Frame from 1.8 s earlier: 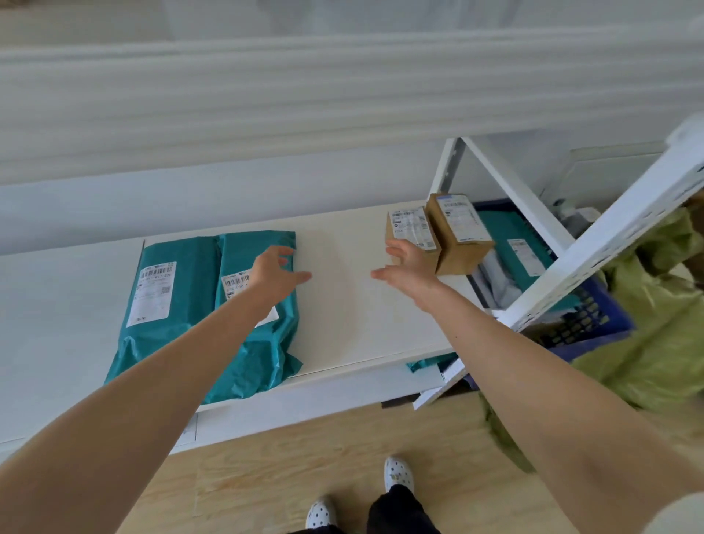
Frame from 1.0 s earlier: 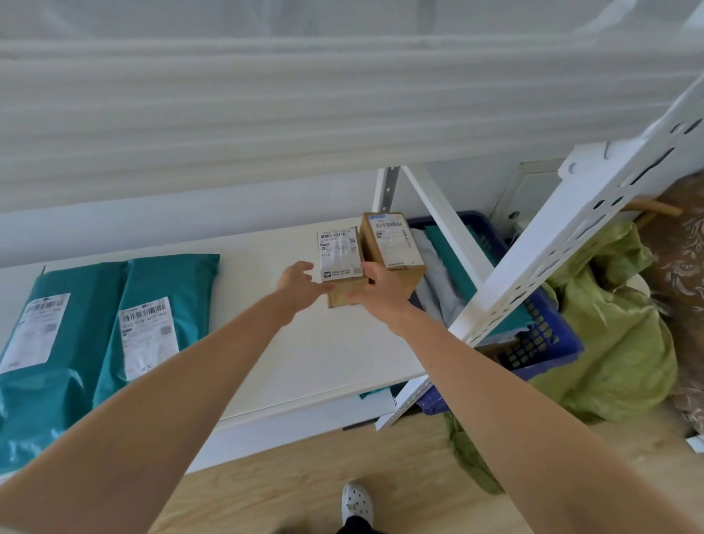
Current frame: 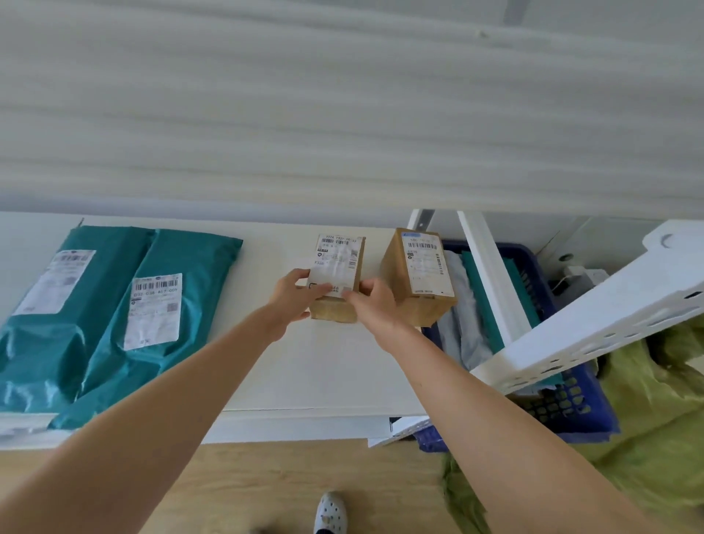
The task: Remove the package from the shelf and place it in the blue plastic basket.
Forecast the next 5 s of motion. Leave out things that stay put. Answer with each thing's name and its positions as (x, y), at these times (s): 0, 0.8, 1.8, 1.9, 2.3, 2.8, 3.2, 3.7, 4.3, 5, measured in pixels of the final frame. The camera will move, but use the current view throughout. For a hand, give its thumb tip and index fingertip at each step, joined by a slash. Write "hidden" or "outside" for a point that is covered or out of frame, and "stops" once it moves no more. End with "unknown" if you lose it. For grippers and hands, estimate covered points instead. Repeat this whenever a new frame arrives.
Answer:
small cardboard box with white label: (337, 275) (267, 303) (225, 322) stops
tall cardboard box with blue-marked label: (418, 275) (418, 275) (418, 275) (418, 275) (410, 275) (411, 279) (403, 280) (376, 281) (334, 288) (320, 325)
left hand: (330, 285)/(318, 275) (251, 349)/(236, 309) (241, 328)/(225, 291) (270, 324)/(253, 287) (373, 308)/(354, 279) (418, 278)/(392, 261) (408, 285)/(388, 264) (369, 305)/(354, 269) (302, 347)/(289, 289) (308, 365)/(288, 325)
right hand: (343, 288)/(351, 288) (266, 343)/(290, 288) (277, 339)/(298, 302) (306, 330)/(326, 295) (405, 297)/(434, 273) (445, 274)/(446, 273) (417, 287)/(428, 273) (383, 310)/(395, 276) (333, 353)/(350, 294) (330, 368)/(340, 318)

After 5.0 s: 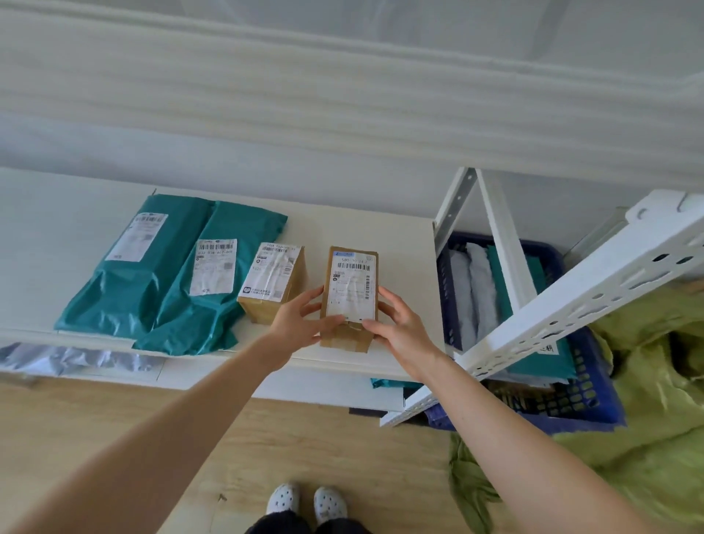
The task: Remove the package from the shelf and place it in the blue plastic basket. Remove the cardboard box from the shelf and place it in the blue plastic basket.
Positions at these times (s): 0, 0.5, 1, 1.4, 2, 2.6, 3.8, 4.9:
tall cardboard box with blue-marked label: (351, 295) (343, 283) (353, 282) stops
left hand: (343, 318)/(327, 287) (333, 301)/(317, 282) (257, 287)/(250, 267) (5, 355)/(2, 321) outside outside outside outside
right hand: (361, 324)/(372, 284) (356, 306)/(363, 275) (324, 265)/(339, 237) (78, 320)/(96, 280) outside outside outside outside

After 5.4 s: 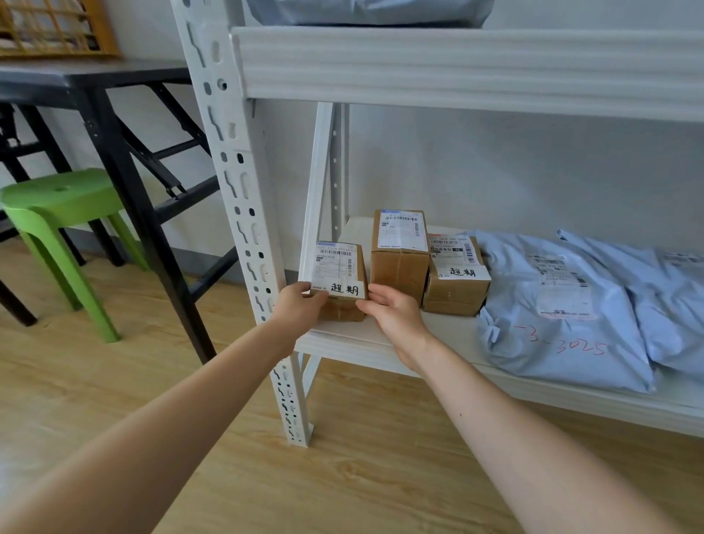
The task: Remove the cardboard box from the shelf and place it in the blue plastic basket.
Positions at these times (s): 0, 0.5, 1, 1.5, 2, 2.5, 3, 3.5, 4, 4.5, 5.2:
cardboard box with blue-marked label and handwritten sticker: (340, 280) (340, 298) (342, 300) (347, 283) (391, 260) outside hidden hidden hidden hidden hidden
left hand: (326, 290)/(313, 283) (327, 312)/(312, 299) (328, 341)/(314, 283) (328, 333)/(314, 263) (365, 327)/(353, 240) outside unknown
right hand: (356, 302)/(366, 285) (362, 315)/(368, 302) (359, 338)/(376, 288) (367, 333)/(384, 267) (423, 335)/(430, 256) unknown

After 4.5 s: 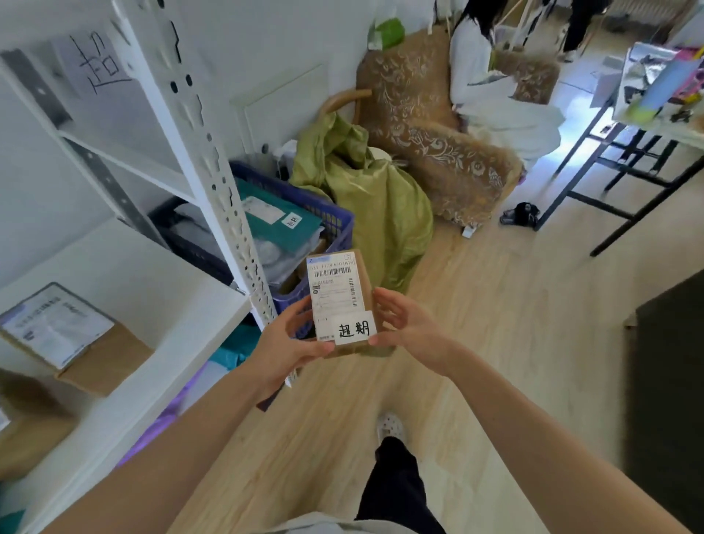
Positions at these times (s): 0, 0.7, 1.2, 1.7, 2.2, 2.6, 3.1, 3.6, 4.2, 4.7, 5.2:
cardboard box with blue-marked label and handwritten sticker: (342, 301) (353, 207) (324, 162) (297, 151) (286, 171) (305, 205) (307, 233) (308, 252) (311, 264) (305, 271) (306, 278)
left hand: (338, 350)/(315, 295) (349, 222)/(327, 211) (299, 146)/(288, 144) (268, 142)/(267, 154) (268, 178)/(267, 181) (285, 219)/(289, 221) (293, 242)/(287, 245) (297, 264)/(286, 269) (302, 280)/(292, 281) (281, 281)/(285, 281) (287, 288)/(285, 290)
right hand: (371, 350)/(375, 294) (382, 224)/(368, 200) (354, 170)/(337, 153) (327, 146)/(309, 135) (306, 160)/(296, 161) (320, 191)/(310, 190) (324, 220)/(314, 222) (323, 237)/(312, 239) (318, 245)/(314, 249) (313, 254)/(309, 256) (314, 258)/(310, 262)

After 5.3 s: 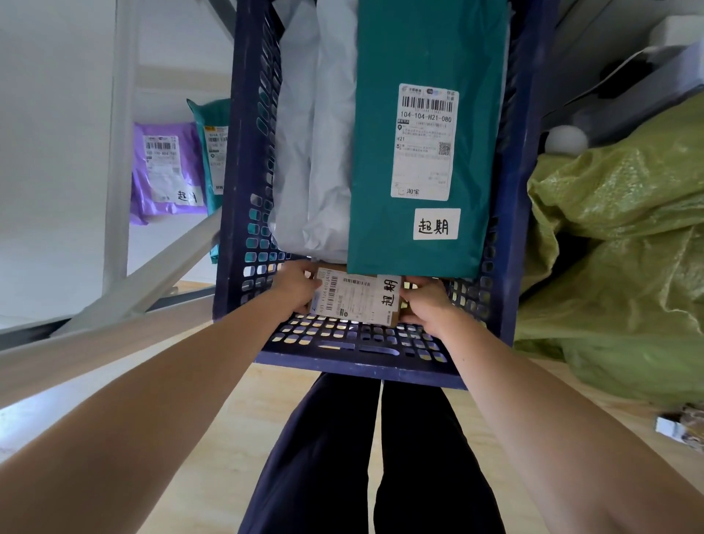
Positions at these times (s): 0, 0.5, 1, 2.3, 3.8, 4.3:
left hand: (316, 280)/(320, 271) (327, 287)/(328, 278) (336, 285)/(329, 275) outside/(204, 514) outside outside
right hand: (399, 289)/(395, 279) (403, 293)/(404, 280) (405, 295)/(409, 284) outside/(312, 493) outside outside

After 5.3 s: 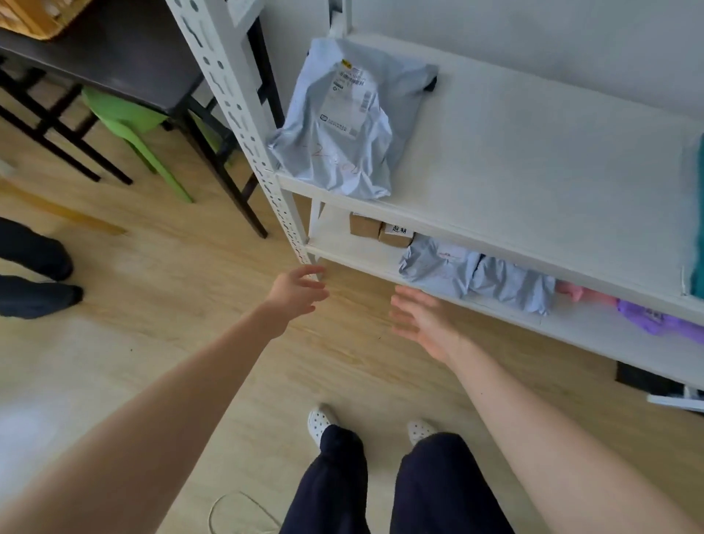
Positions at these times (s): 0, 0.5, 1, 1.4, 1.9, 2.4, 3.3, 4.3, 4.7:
tall taped cardboard box with white label: (365, 226) (365, 226) (365, 226) (365, 226) (368, 214) (360, 212) (353, 237) (340, 214) (342, 206)
left hand: (328, 294)/(326, 270) (315, 265)/(317, 246) (317, 252)/(322, 238) (349, 222)/(348, 212) (361, 208)/(357, 194) (348, 223)/(350, 201) (337, 260)/(338, 226) (342, 214)/(345, 192) (387, 227)/(382, 210)
right hand: (389, 301)/(391, 287) (368, 277)/(375, 267) (364, 267)/(374, 257) (377, 235)/(385, 227) (377, 211)/(383, 201) (364, 229)/(368, 211) (353, 264)/(370, 236) (359, 228)/(373, 210) (405, 231)/(418, 215)

